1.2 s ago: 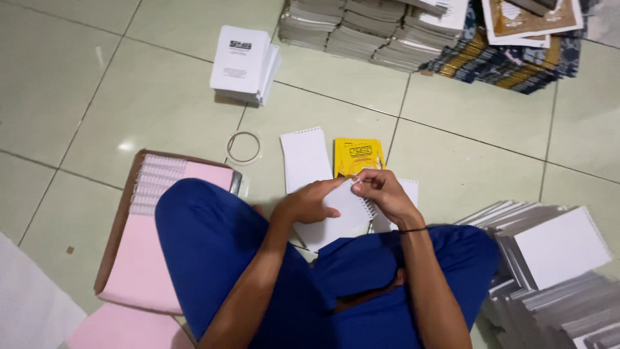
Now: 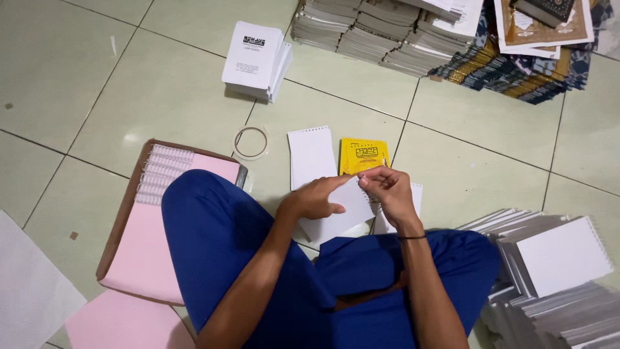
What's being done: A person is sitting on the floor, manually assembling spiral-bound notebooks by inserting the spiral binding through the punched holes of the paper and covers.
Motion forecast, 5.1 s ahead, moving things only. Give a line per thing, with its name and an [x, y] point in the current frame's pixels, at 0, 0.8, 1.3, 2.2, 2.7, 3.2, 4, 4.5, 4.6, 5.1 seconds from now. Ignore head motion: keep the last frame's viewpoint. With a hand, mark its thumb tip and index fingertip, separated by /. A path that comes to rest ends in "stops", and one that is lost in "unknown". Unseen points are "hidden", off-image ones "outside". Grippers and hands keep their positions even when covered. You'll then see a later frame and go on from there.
white spiral-bound notebook: [338, 210] [353, 204] [380, 209] [378, 211] [377, 210] [376, 212] [375, 208] stops
left hand: [349, 208]/[354, 175] [354, 207]/[360, 174] [364, 209]/[383, 198] [359, 214]/[390, 203] [355, 218]/[390, 204] [357, 212]/[389, 205] [351, 210]/[386, 205] [347, 210]/[383, 204] [344, 209]/[382, 204] [343, 207]/[380, 206]
right hand: [356, 182]/[360, 174] [364, 193]/[373, 183] [380, 212]/[391, 211] [395, 210]/[401, 218] [399, 209]/[402, 210] [396, 211]/[399, 216] [397, 208]/[402, 211] [402, 204]/[405, 206] [405, 205]/[406, 207] [397, 208]/[405, 209]

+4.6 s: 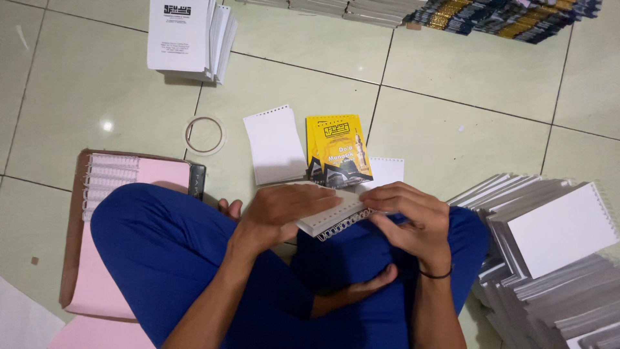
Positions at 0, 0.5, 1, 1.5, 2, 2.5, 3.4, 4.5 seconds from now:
left hand: [299, 212]/[341, 204] [297, 211]/[338, 207] [318, 219]/[335, 208] [313, 212]/[336, 206] [312, 208]/[338, 206] [312, 209]/[340, 206] [321, 204]/[341, 190] [334, 207]/[341, 193]
right hand: [365, 206]/[366, 209] [355, 211]/[364, 212] [366, 214]/[377, 218] [355, 215]/[370, 212] [357, 221]/[371, 210] [366, 221]/[382, 220] [337, 223]/[341, 215] [333, 216]/[336, 209]

